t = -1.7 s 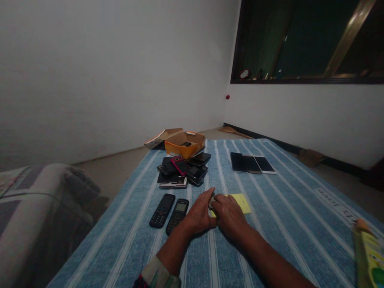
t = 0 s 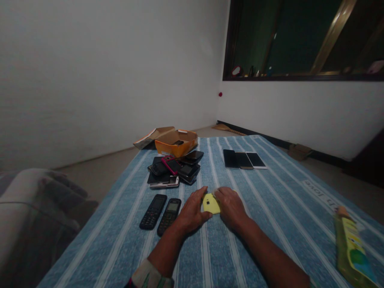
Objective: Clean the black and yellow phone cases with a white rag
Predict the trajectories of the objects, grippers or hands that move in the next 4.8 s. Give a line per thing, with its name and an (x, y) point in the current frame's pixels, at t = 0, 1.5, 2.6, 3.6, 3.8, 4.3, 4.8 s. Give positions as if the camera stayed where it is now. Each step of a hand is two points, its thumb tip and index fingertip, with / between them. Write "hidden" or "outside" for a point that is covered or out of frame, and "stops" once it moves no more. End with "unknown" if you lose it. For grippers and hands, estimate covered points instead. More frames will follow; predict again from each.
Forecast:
yellow phone: (220, 202) (219, 202) (221, 202) (220, 202) (220, 201) (219, 198) (220, 190)
white rag: (216, 196) (233, 200) (225, 205) (236, 199) (236, 199) (231, 193) (211, 192)
left hand: (208, 216)/(206, 188) (209, 217)/(210, 194) (210, 217)/(212, 196) (208, 216)/(212, 199) (209, 216)/(212, 195) (212, 208)/(210, 197) (207, 196)/(208, 200)
right hand: (221, 200)/(215, 197) (237, 207)/(231, 200) (231, 211)/(224, 205) (242, 207)/(234, 200) (241, 205)/(234, 199) (237, 202)/(228, 194) (217, 200)/(207, 194)

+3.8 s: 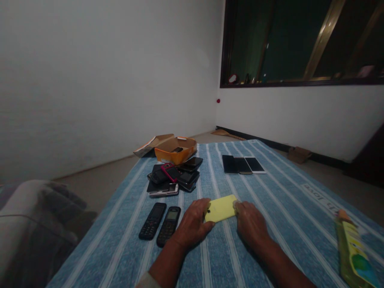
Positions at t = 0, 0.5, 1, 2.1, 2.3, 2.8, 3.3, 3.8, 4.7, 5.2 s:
yellow phone: (220, 208) (219, 205) (220, 196) (216, 195) (215, 195) (216, 194) (213, 194) stops
white rag: (236, 206) (231, 199) (211, 199) (214, 190) (214, 190) (209, 192) (208, 191) (208, 192) (216, 186) (209, 189)
left hand: (209, 223)/(212, 202) (212, 216)/(210, 204) (207, 203)/(208, 208) (202, 200)/(205, 210) stops
right hand: (242, 212)/(235, 205) (238, 208)/(228, 201) (216, 207)/(207, 201) (223, 201)/(212, 191) (223, 202)/(212, 191) (216, 205)/(207, 194) (216, 200)/(207, 191) (215, 201)/(206, 191) (223, 196)/(212, 187) (217, 197)/(206, 190)

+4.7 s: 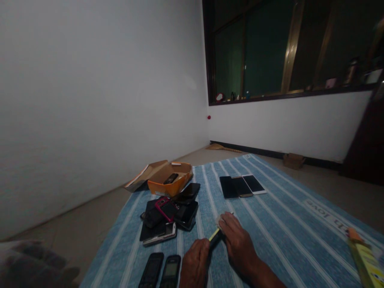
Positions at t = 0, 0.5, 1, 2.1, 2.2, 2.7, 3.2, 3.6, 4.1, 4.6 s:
white rag: (220, 221) (214, 227) (230, 212) (233, 215) (233, 215) (207, 237) (213, 230) stops
right hand: (230, 233)/(217, 223) (223, 236)/(210, 229) (233, 217)/(223, 211) (234, 217)/(227, 211) (235, 217)/(227, 211) (216, 246)/(204, 237) (223, 236)/(210, 231) (220, 240)/(207, 234) (220, 241)/(207, 235) (222, 237)/(209, 232)

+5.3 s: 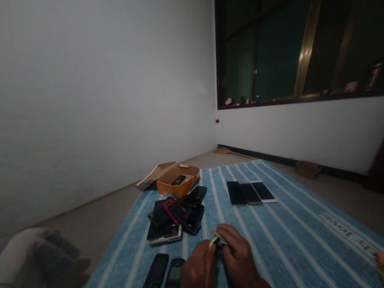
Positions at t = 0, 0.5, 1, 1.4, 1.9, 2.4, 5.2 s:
left hand: (211, 252)/(217, 248) (214, 248)/(220, 250) (213, 245)/(220, 245) (214, 242)/(221, 246) (218, 248)/(221, 236) (218, 246)/(225, 241) unknown
right hand: (228, 246)/(213, 233) (225, 249)/(210, 238) (221, 245)/(209, 240) (224, 244)/(211, 238) (231, 238)/(216, 227) (227, 241)/(215, 234) (226, 242)/(213, 234)

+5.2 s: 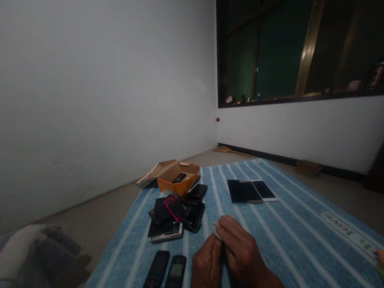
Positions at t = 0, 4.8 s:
white rag: (217, 231) (225, 250)
right hand: (226, 239)/(214, 232) (238, 256)/(223, 247)

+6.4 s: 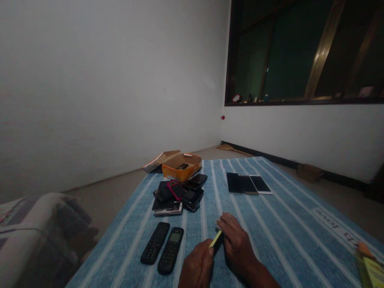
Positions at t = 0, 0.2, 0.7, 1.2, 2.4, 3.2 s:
yellow phone: (217, 240) (216, 240) (217, 240) (222, 243) (225, 249) (222, 245)
white rag: (219, 226) (217, 228) (215, 232) (216, 246) (220, 246) (216, 245)
left hand: (212, 248)/(217, 245) (212, 248)/(218, 244) (213, 249)/(219, 251) (217, 256)/(224, 262) (221, 262)/(224, 268) (216, 255)/(222, 264)
right hand: (229, 231)/(216, 224) (225, 235)/(212, 227) (225, 238)/(212, 231) (224, 257)/(214, 245) (228, 259)/(218, 243) (226, 257)/(215, 243)

